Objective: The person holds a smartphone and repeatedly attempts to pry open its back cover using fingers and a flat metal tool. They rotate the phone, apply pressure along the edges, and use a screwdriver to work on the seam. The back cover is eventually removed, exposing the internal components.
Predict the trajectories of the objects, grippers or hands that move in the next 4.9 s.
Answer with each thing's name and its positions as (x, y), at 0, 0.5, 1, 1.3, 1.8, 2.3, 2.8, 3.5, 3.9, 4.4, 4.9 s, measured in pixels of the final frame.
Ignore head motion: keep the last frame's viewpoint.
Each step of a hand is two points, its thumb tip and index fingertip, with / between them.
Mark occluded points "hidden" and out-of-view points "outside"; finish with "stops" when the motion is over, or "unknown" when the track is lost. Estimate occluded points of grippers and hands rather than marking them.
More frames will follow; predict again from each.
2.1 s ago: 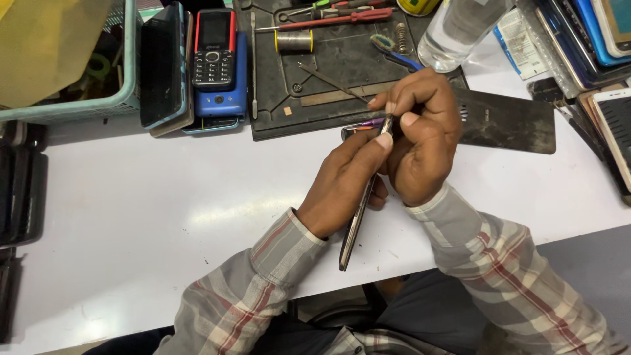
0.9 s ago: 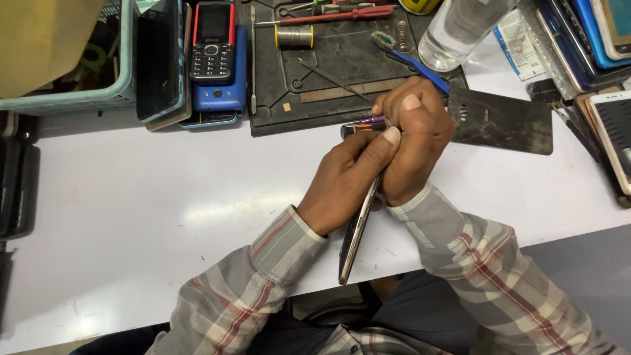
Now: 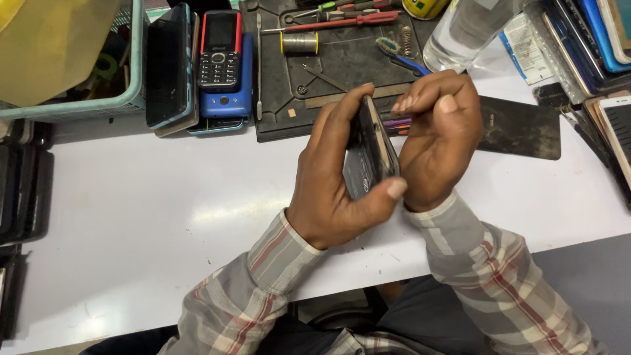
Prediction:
white-front smartphone with cracked screen: (371, 153) (376, 160) (350, 143) (364, 158) (373, 168) (361, 164) (362, 163) (363, 166) (351, 156) (338, 195) hidden
left hand: (396, 183)/(359, 96) (407, 207)/(363, 101) (405, 172)/(314, 98) (385, 174)/(346, 145) (396, 205)/(373, 116) (348, 200)/(368, 125) (350, 197)/(363, 133) (347, 195)/(364, 139) (323, 169)/(356, 127) (324, 176)/(353, 136) (314, 155)/(354, 121)
right hand: (449, 102)/(424, 108) (436, 123)/(411, 127) (425, 164)/(391, 156) (425, 126)/(401, 128) (437, 94)/(413, 120) (449, 92)/(409, 130) (444, 87)/(406, 132) (436, 100)/(405, 139) (412, 136)/(385, 134) (348, 174)/(339, 160) (338, 148)/(330, 143)

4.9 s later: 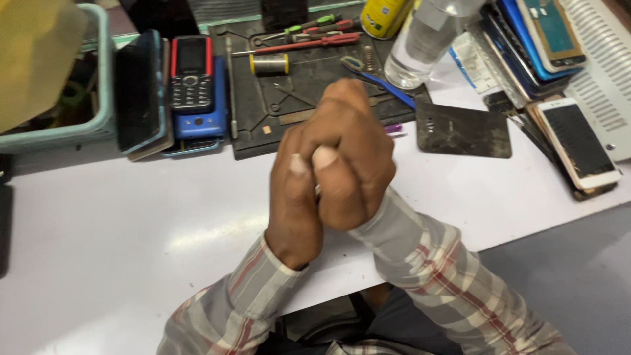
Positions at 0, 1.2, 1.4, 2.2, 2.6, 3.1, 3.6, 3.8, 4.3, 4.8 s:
white-front smartphone with cracked screen: hidden (332, 141) (324, 198) (308, 198) (308, 197) (312, 199) (331, 196) (329, 186) (329, 186) (320, 190)
left hand: (302, 161)/(335, 130) (338, 154)/(328, 116) (338, 147)/(323, 110) (301, 156)/(311, 122) (300, 153)/(305, 111) (316, 153)/(303, 98) (333, 151)/(324, 96) (329, 141)/(319, 89) (332, 126)/(328, 84) (324, 124)/(326, 88)
right hand: (324, 153)/(316, 149) (367, 81)/(363, 100) (358, 76)/(352, 95) (301, 108)/(317, 114) (296, 107)/(312, 113) (314, 86)/(326, 93) (344, 77)/(347, 90) (346, 69)/(345, 85) (361, 61)/(356, 77) (338, 65)/(342, 85)

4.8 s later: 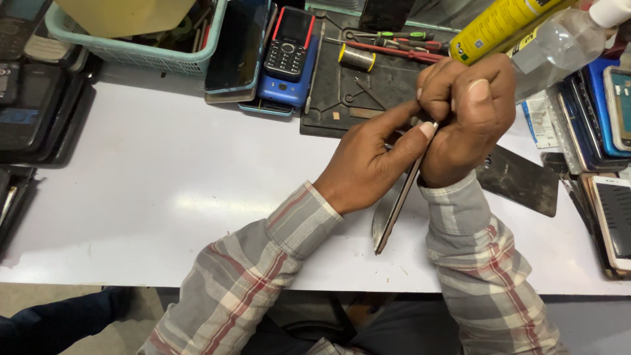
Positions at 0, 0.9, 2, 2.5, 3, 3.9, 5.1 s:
white-front smartphone with cracked screen: (399, 190) (405, 189) (391, 191) (402, 197) (406, 315) (389, 195) (374, 204)
left hand: (427, 132)/(427, 103) (433, 149)/(431, 103) (413, 142)/(418, 110) (410, 142)/(405, 125) (398, 269)/(389, 240) (400, 132)/(396, 154) (392, 150)/(389, 170)
right hand: (479, 81)/(460, 101) (494, 72)/(466, 96) (465, 77)/(453, 102) (442, 72)/(426, 101) (423, 187)/(406, 217) (423, 94)/(414, 116) (420, 103)/(406, 129)

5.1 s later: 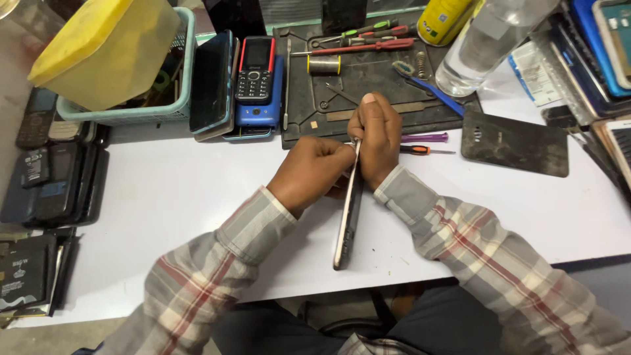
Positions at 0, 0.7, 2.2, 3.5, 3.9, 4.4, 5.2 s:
white-front smartphone with cracked screen: (349, 205) (321, 198) (317, 179) (316, 187) stops
orange and black screwdriver: (412, 150) (412, 150) (408, 82) (398, 109) (400, 97) (400, 120) (398, 116)
left hand: (353, 149)/(358, 169) (330, 152)/(334, 124) (347, 159)/(325, 108) (342, 157)/(332, 121) stops
right hand: (371, 97)/(366, 125) (385, 120)/(386, 118) (390, 101)/(401, 80) (368, 121)/(369, 106) (365, 117)/(366, 109) (358, 135)/(353, 120) (355, 133)/(356, 119)

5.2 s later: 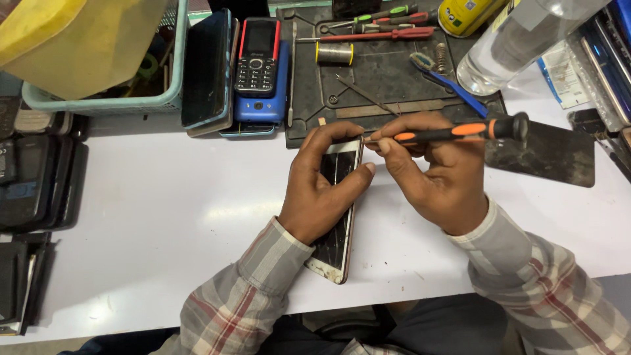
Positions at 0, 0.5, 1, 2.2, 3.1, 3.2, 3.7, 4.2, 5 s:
white-front smartphone with cracked screen: (337, 209) (337, 210) (335, 211) (334, 212) (333, 213) (332, 213) (333, 213) (331, 205) (327, 217)
orange and black screwdriver: (446, 133) (446, 148) (443, 142) (444, 155) (440, 167) (438, 164) (433, 162) (419, 147) (369, 158)
left hand: (369, 168)/(359, 131) (368, 169)/(358, 135) (369, 172)/(359, 137) (368, 175)/(360, 140) (368, 173)/(359, 138) (366, 172)/(357, 139) (363, 176)/(357, 140) (347, 166)/(327, 117) (326, 157)/(322, 120)
right hand: (385, 146)/(386, 129) (387, 158)/(386, 139) (382, 152)/(384, 139) (382, 161)/(381, 151) (378, 169)/(375, 158) (376, 167)/(373, 156) (369, 160)/(374, 160) (395, 173)/(408, 177) (388, 184)/(401, 181)

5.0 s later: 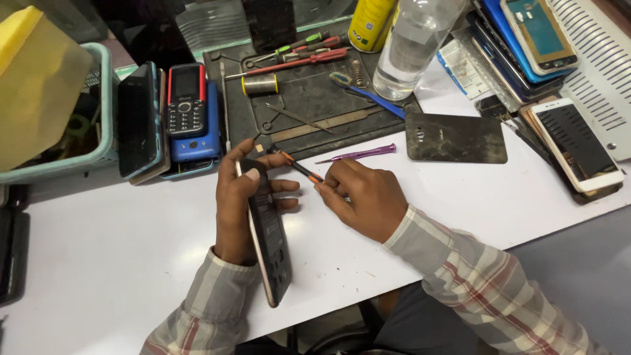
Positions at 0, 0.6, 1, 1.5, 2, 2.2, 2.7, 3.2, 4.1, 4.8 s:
white-front smartphone with cracked screen: (268, 232) (271, 231) (380, 194) (471, 167) (461, 178) (459, 188) (316, 228) (289, 218) (292, 214) (284, 220)
flat black pry card: (491, 106) (491, 106) (480, 108) (466, 110) (464, 113) (468, 111) (422, 161) (345, 166) (354, 182) (363, 178)
left hand: (252, 176)/(250, 144) (254, 173)/(257, 149) (397, 130)/(376, 112) (497, 99)/(471, 115) (482, 114)/(457, 126) (477, 123)/(457, 142) (335, 180)/(308, 141) (331, 204)/(278, 139) (335, 206)/(275, 138) (297, 184)/(267, 148)
right hand: (319, 190)/(331, 185) (346, 165)/(350, 161) (473, 109)/(480, 106) (471, 126)/(477, 119) (470, 129)/(498, 100) (471, 124)/(491, 107) (421, 177)/(422, 151) (335, 169)/(329, 159) (342, 187)/(350, 187) (350, 185)/(350, 183)

